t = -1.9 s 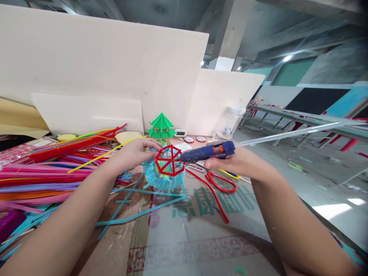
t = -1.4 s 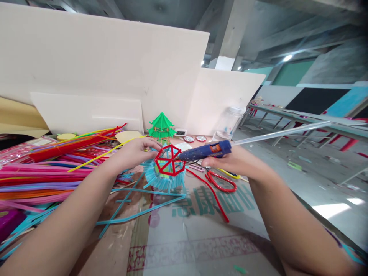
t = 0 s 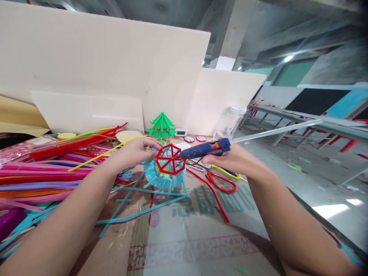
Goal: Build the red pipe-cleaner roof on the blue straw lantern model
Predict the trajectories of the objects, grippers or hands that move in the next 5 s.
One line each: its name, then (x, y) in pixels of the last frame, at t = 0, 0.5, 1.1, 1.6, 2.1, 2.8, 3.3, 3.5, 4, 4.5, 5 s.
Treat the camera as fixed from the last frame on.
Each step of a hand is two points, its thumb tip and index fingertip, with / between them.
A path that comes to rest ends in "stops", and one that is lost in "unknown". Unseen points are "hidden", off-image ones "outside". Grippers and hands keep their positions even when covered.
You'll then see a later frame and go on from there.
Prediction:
blue hot glue gun: (207, 149) (207, 151) (206, 150) (205, 149) (205, 149) (213, 134) (198, 139) (193, 136) (191, 140) stops
long red pipe cleaner: (211, 189) (211, 189) (211, 189) (211, 189) (211, 189) (211, 189) (211, 189) (211, 189) (211, 189) (214, 203) (242, 188)
right hand: (198, 162)/(186, 142) (200, 164)/(189, 146) (198, 162)/(192, 146) (198, 163)/(194, 146) (198, 162)/(194, 146) (205, 146)/(203, 151) (196, 143)/(197, 144) (192, 142)/(194, 142) (198, 149)/(201, 146) (193, 173)/(191, 174) (215, 151)/(212, 151)

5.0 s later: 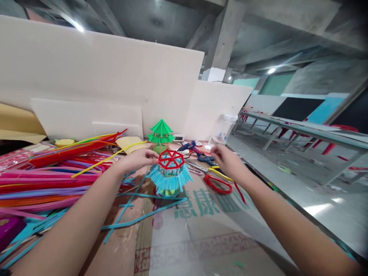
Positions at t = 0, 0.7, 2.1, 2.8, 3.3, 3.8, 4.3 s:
blue straw lantern model with red top frame: (170, 175) (172, 174) (169, 174) (170, 174) (170, 174) (170, 174) (174, 163)
long red pipe cleaner: (237, 187) (182, 144) (176, 154) (177, 156) (177, 156) (178, 156) hidden
left hand: (162, 163)/(161, 162) (159, 138)/(160, 136) (162, 148)/(158, 159) (164, 150)/(152, 163) (164, 152)/(152, 163) (165, 151)/(157, 163) (170, 167)/(166, 163)
right hand: (212, 156)/(209, 155) (196, 148)/(189, 147) (179, 157)/(171, 156) (179, 158)/(173, 157) (181, 160)/(177, 161) (182, 160)/(177, 161) (186, 156)/(180, 153)

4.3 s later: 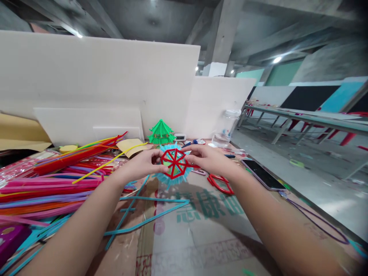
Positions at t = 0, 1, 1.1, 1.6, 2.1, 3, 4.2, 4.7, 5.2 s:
blue straw lantern model with red top frame: (174, 165) (173, 165) (173, 165) (180, 169) (179, 172) stops
left hand: (169, 169)/(165, 164) (136, 132)/(135, 145) (143, 137)/(141, 145) (156, 146)/(152, 152) (161, 152)/(153, 155) unknown
right hand: (186, 157)/(179, 153) (184, 157)/(180, 155) (184, 157)/(180, 155) (189, 154)/(187, 154) (188, 151)/(185, 151) (193, 159)/(189, 155) (174, 153)/(173, 154) stops

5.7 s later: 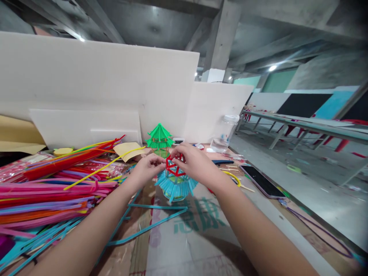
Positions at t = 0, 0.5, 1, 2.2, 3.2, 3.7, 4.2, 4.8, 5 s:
long red pipe cleaner: hidden hidden hidden (221, 196) (240, 234) (225, 199) (223, 205) (220, 211) (220, 212)
left hand: (167, 165)/(167, 164) (171, 166)/(172, 167) (171, 166)/(172, 167) (164, 163)/(165, 165) (169, 166)/(168, 168) (165, 164)/(165, 165) (162, 163)/(161, 165) (161, 165)/(160, 168) (162, 165)/(161, 169)
right hand: (175, 159)/(172, 159) (179, 160)/(178, 164) (178, 161)/(178, 165) (188, 153)/(189, 159) (179, 162)/(177, 165) (183, 156)/(183, 161) (181, 164)/(180, 167) (182, 159)/(183, 164) (181, 160)/(183, 164)

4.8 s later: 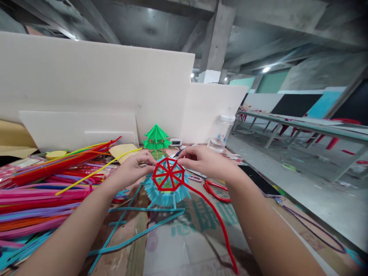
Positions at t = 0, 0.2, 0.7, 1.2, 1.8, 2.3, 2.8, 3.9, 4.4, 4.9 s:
blue hot glue gun: (180, 152) (180, 152) (180, 152) (180, 152) (180, 152) (180, 152) (180, 152) (180, 152) (180, 152) (190, 150)
blue straw lantern model with red top frame: (167, 184) (167, 185) (170, 187) (170, 186) (170, 186) (170, 187) (170, 187) (162, 178) stops
long red pipe cleaner: (217, 212) (218, 213) (223, 211) (219, 204) (237, 247) hidden hidden (211, 182) (209, 195) (209, 195)
left hand: (158, 167)/(157, 170) (158, 167)/(157, 171) (164, 171)/(162, 173) (165, 171)/(163, 174) (164, 170)/(162, 173) (164, 171)/(163, 173) (164, 171)/(163, 173) (154, 163)/(150, 165) (147, 157)/(142, 156) (142, 149)/(139, 148)
right hand: (178, 161)/(180, 165) (177, 162)/(180, 165) (172, 169)/(169, 172) (173, 169)/(169, 171) (175, 168)/(167, 170) (176, 167)/(167, 167) (175, 166)/(166, 170) (175, 134)/(179, 143) (182, 158)/(185, 164) (196, 147)/(199, 153)

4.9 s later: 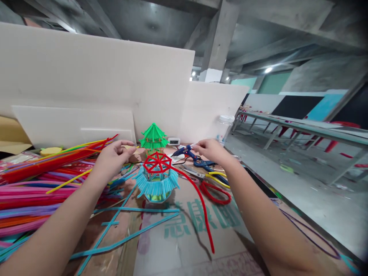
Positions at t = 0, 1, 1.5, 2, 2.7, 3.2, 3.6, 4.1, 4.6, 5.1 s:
blue hot glue gun: (186, 151) (195, 142) (202, 144) (206, 151) (197, 166) (194, 170) (193, 172) stops
long red pipe cleaner: (201, 199) (201, 199) (203, 197) (187, 199) (150, 220) (208, 175) (206, 133) (216, 152) (213, 141) (212, 135)
left hand: (137, 148)/(135, 147) (149, 151)/(154, 155) (156, 156)/(156, 163) (168, 172)/(170, 172) (155, 164)/(156, 167) (156, 161)/(155, 167) (155, 161)/(153, 169) (155, 161)/(156, 166) stops
right hand: (193, 147)/(196, 154) (193, 148)/(195, 151) (196, 153)/(193, 154) (197, 158)/(196, 159) (188, 175)/(185, 172) (185, 177)/(180, 172) (183, 180)/(182, 175) (184, 180)/(181, 172) (184, 180)/(182, 174) (185, 181)/(187, 175)

